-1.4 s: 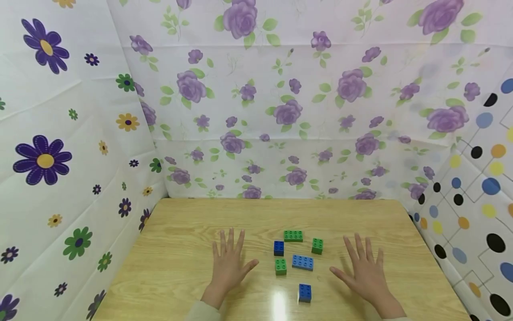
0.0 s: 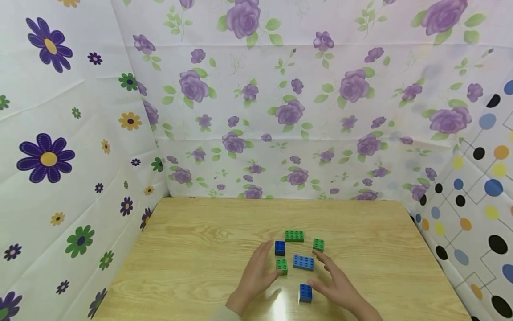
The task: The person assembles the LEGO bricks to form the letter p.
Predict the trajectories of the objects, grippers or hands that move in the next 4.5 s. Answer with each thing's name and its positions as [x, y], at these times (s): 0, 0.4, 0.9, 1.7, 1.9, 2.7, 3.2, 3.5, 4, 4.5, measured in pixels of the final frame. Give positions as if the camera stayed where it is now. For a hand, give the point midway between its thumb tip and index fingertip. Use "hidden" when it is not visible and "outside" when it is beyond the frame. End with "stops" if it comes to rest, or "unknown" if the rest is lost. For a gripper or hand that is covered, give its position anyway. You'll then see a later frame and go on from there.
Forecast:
blue square brick: [305, 292] [305, 292] [305, 292] [306, 293] [306, 292] [306, 288] [303, 280] stops
green square brick: [281, 266] [281, 266] [281, 266] [282, 266] [282, 266] [282, 266] [282, 266] [282, 266] [284, 266] [292, 262]
left hand: [274, 253] [276, 257] [278, 261] [277, 261] [277, 261] [278, 262] [277, 261] [277, 261] [280, 261] [286, 258]
right hand: [307, 260] [302, 273] [301, 281] [302, 286] [303, 286] [304, 282] [301, 274] stops

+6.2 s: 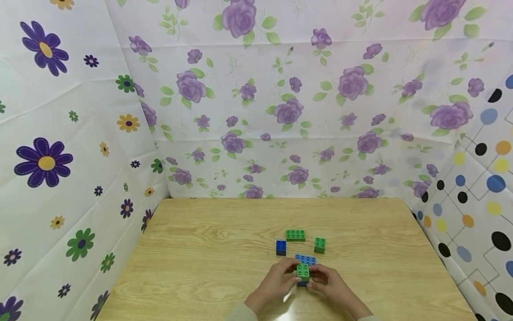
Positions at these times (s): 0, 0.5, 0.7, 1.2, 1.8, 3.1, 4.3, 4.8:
right hand: [301, 272] [302, 272] [301, 273] [301, 273] [306, 266] [304, 258] [311, 252] [307, 258]

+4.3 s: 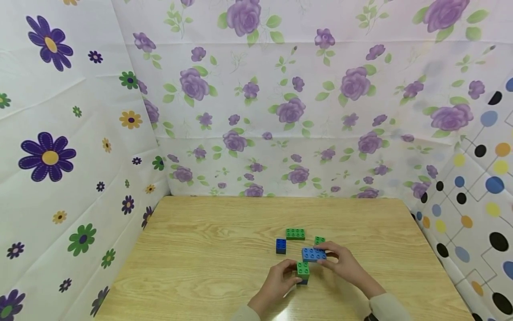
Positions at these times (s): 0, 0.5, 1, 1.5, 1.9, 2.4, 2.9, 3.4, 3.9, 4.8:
long light blue brick: [314, 255] [311, 262] stops
right hand: [311, 251] [307, 257] [305, 260] [302, 260] stops

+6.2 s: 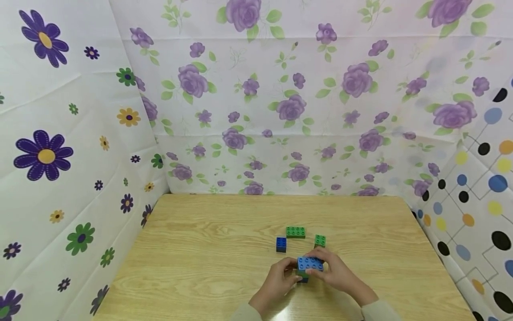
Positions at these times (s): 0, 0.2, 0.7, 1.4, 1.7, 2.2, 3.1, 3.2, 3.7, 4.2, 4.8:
right hand: [299, 261] [298, 259] [298, 260] [298, 260] [298, 260] [301, 246] [292, 236] [290, 237] [282, 238] [278, 239] [278, 239]

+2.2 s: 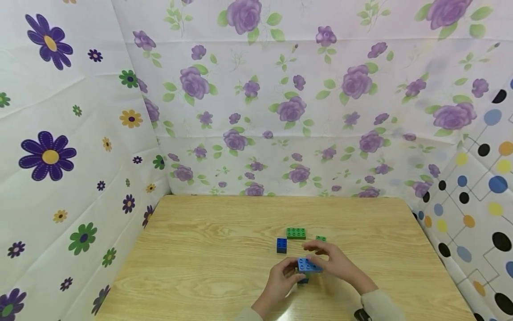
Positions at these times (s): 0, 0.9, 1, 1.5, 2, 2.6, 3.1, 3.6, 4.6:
dark blue square brick: [281, 245] [281, 245] [281, 245] [281, 245] [281, 245] [282, 245] [285, 239] [292, 235] [305, 240]
right hand: [301, 247] [292, 237] [290, 238] [283, 239] [279, 240] [279, 240] [282, 235] [290, 230] [305, 234]

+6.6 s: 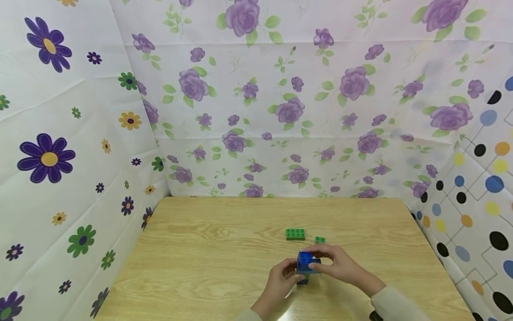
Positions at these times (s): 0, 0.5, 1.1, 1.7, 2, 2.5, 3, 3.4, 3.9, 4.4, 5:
right hand: [303, 254] [302, 254] [301, 255] [302, 255] [302, 255] [303, 250] [315, 234] [316, 233] [313, 238] [314, 236] [318, 237]

